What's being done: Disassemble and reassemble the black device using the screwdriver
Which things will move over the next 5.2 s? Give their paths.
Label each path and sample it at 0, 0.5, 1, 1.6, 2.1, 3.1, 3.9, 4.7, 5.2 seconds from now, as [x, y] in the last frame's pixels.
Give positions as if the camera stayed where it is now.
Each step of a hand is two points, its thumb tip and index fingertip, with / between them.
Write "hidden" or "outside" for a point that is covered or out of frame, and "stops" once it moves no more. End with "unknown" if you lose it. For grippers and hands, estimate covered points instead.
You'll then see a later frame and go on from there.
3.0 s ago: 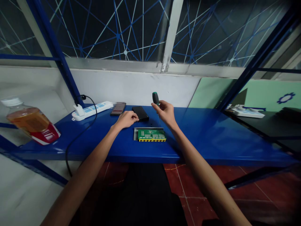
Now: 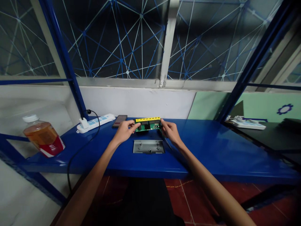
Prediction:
green circuit board with yellow ports: [148, 124] [147, 127] [147, 127] [145, 127] [146, 127] [148, 128] [150, 143] [150, 147] [150, 148]
left hand: [140, 124]/[134, 130] [140, 127]/[136, 132] [142, 131]/[140, 129] [136, 122]/[136, 127] [138, 124]/[138, 130] [140, 134]/[139, 120] [143, 150]/[143, 139] [142, 157]/[143, 143] [142, 156]/[145, 143]
right hand: [162, 119]/[166, 130] [160, 124]/[163, 133] [158, 126]/[161, 134] [157, 128]/[160, 134] [157, 128]/[160, 134] [155, 133]/[159, 123] [157, 148]/[162, 139] [157, 155]/[162, 145] [160, 145]/[164, 135]

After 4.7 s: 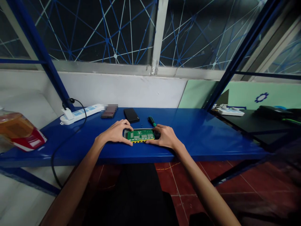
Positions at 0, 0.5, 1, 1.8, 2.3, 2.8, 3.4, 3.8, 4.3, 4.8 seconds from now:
green and black screwdriver: [152, 122] [152, 122] [152, 121] [148, 109] [143, 112] [143, 112] [145, 110] [144, 111] [143, 111] [146, 109]
left hand: [132, 145]/[133, 132] [132, 144]/[135, 132] [131, 116]/[131, 116] [124, 123]/[127, 123] [126, 124]/[128, 124] [126, 123]/[128, 123] [130, 123]/[129, 123] [129, 123]/[129, 123] [129, 124]/[129, 124] [135, 122]/[136, 123]
right hand: [147, 143]/[153, 133] [149, 132]/[154, 123] [148, 117]/[152, 114] [150, 103]/[153, 105] [144, 108]/[147, 110] [145, 107]/[148, 109] [146, 106]/[149, 108] [146, 106]/[149, 108] [145, 106]/[148, 108] [147, 103]/[150, 102]

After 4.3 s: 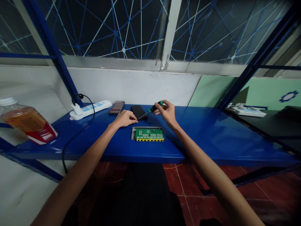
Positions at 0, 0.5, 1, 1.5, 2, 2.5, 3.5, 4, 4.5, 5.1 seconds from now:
left hand: [137, 121]/[137, 121] [145, 120]/[144, 121] [153, 130]/[152, 130] [153, 133]/[152, 133] [152, 134]/[152, 134] [153, 135]/[151, 134] [153, 133]/[152, 133] [152, 132]/[151, 133] [151, 133]/[151, 132] [153, 133]/[153, 134]
right hand: [155, 103]/[158, 105] [158, 100]/[160, 99] [155, 103]/[157, 98] [153, 107]/[155, 102] [153, 107]/[152, 100] [149, 111]/[150, 101] [148, 113]/[150, 100] [150, 112]/[151, 100] stops

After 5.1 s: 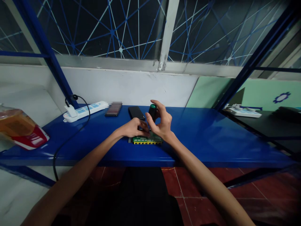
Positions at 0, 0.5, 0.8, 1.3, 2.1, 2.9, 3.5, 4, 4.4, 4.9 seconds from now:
green and black screwdriver: [152, 114] [152, 113] [151, 113] [152, 114] [151, 114] [157, 107] [148, 111] [148, 111] [150, 110] [151, 109]
left hand: [151, 136]/[150, 137] [150, 136]/[151, 136] [149, 137]/[151, 136] [149, 135]/[150, 134] [150, 135]/[152, 134] [137, 112]/[139, 113] [133, 119]/[133, 123] [132, 120]/[132, 121] [135, 122]/[134, 121] [134, 121]/[134, 120]
right hand: [148, 116]/[151, 102] [150, 116]/[151, 102] [149, 116]/[150, 103] [147, 116]/[151, 103] [148, 116]/[150, 102] [154, 107]/[162, 95] [143, 113]/[150, 107] [145, 112]/[151, 107] [147, 109]/[155, 103] [148, 108]/[156, 103]

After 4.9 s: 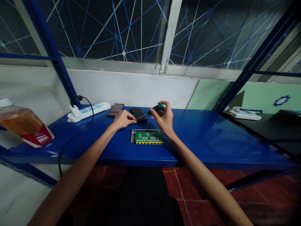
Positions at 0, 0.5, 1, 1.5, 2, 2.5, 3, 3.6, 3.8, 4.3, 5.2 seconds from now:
green and black screwdriver: [153, 110] [154, 110] [161, 108] [148, 108] [146, 110] [145, 110] [143, 110] stops
left hand: [136, 121]/[136, 121] [138, 121]/[137, 120] [141, 127]/[140, 124] [139, 132]/[140, 131] [139, 132]/[140, 131] [139, 133]/[140, 130] [139, 133]/[139, 130] [142, 127]/[140, 126] stops
right hand: [150, 109]/[158, 104] [152, 109]/[158, 103] [158, 106]/[165, 98] [145, 105]/[148, 95] [143, 109]/[146, 99] [144, 110]/[144, 100] [143, 107]/[141, 100] [137, 111]/[140, 99] [140, 111]/[142, 97] stops

